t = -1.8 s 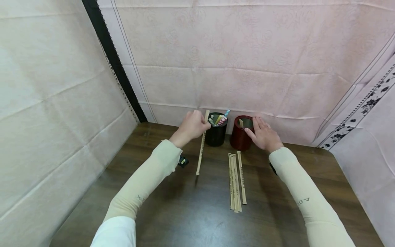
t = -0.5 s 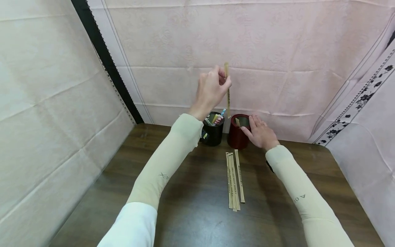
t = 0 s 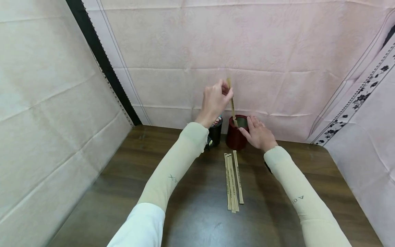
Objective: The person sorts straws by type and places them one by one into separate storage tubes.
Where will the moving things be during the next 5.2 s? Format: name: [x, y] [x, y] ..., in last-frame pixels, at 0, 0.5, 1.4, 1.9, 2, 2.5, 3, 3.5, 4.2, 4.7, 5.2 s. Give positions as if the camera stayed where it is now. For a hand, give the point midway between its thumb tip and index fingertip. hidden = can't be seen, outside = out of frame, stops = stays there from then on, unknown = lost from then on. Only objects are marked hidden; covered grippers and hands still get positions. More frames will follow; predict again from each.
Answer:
paper-wrapped straw: [233, 104] [234, 118] hidden hidden hidden hidden hidden hidden hidden hidden hidden
paper-wrapped straw: [227, 181] [227, 181] [227, 181] [227, 181] [227, 181] [227, 181] [227, 181] [227, 180] [223, 179] [222, 175] [220, 164]
paper-wrapped straw: [231, 184] [231, 184] [231, 184] [231, 184] [231, 184] [231, 184] [231, 184] [231, 184] [231, 182] [231, 179] [229, 168]
left hand: [229, 90] [233, 102] [220, 110] [219, 139] [219, 144] [220, 162] [222, 164] [224, 163] [224, 164] [224, 158] [221, 149]

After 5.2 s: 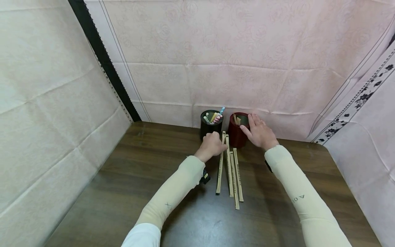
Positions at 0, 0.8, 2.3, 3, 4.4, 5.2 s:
paper-wrapped straw: [221, 163] [224, 136] [240, 80] [236, 112] hidden hidden
paper-wrapped straw: [230, 166] [222, 140] [202, 164] stops
left hand: [222, 147] [224, 122] [237, 70] [237, 93] [211, 121] [205, 150]

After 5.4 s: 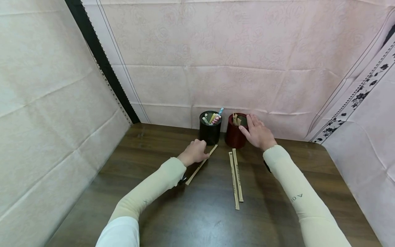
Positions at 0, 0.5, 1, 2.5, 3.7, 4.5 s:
paper-wrapped straw: [202, 165] [202, 165] [203, 165] [203, 157] [206, 131] [220, 89]
left hand: [205, 154] [206, 157] [207, 156] [205, 152] [210, 124] [220, 85]

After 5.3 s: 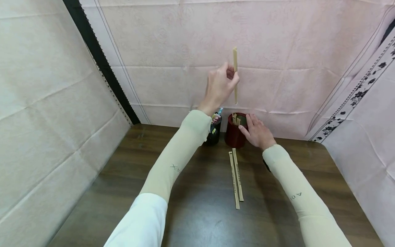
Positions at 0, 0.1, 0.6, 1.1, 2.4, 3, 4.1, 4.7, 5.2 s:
paper-wrapped straw: [236, 75] [237, 79] [237, 106] hidden hidden hidden hidden hidden hidden
paper-wrapped straw: [234, 180] [234, 180] [234, 180] [234, 180] [234, 180] [234, 180] [234, 180] [229, 178] [227, 176]
left hand: [234, 73] [236, 77] [236, 96] [231, 95] [220, 133] [223, 155] [228, 164] [228, 165] [226, 162]

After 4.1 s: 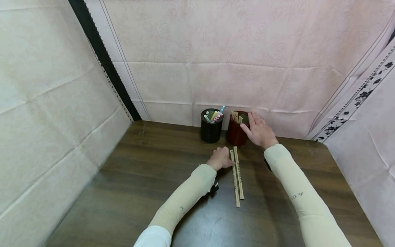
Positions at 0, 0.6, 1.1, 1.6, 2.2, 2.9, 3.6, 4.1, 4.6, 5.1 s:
paper-wrapped straw: [235, 178] [230, 177] [228, 174] [222, 169] [215, 153] [215, 108] [227, 66] [238, 71] [241, 88] [241, 110]
left hand: [229, 162] [229, 164] [227, 161] [221, 154] [216, 138] [212, 97] [224, 60] [236, 65] [239, 81] [240, 97]

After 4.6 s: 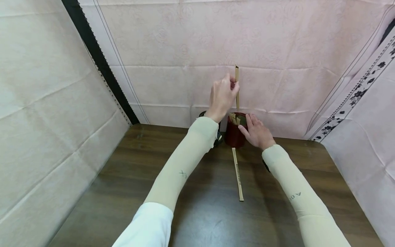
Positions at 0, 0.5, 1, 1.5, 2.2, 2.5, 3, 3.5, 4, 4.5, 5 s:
paper-wrapped straw: [238, 90] [238, 112] hidden hidden hidden hidden hidden hidden hidden hidden hidden
paper-wrapped straw: [238, 174] [238, 174] [238, 174] [238, 174] [238, 174] [238, 174] [238, 174] [238, 174] [237, 174] [234, 172] [230, 171]
left hand: [236, 82] [237, 98] [230, 97] [227, 111] [227, 137] [228, 146] [232, 159] [234, 161] [235, 161] [234, 162] [230, 159]

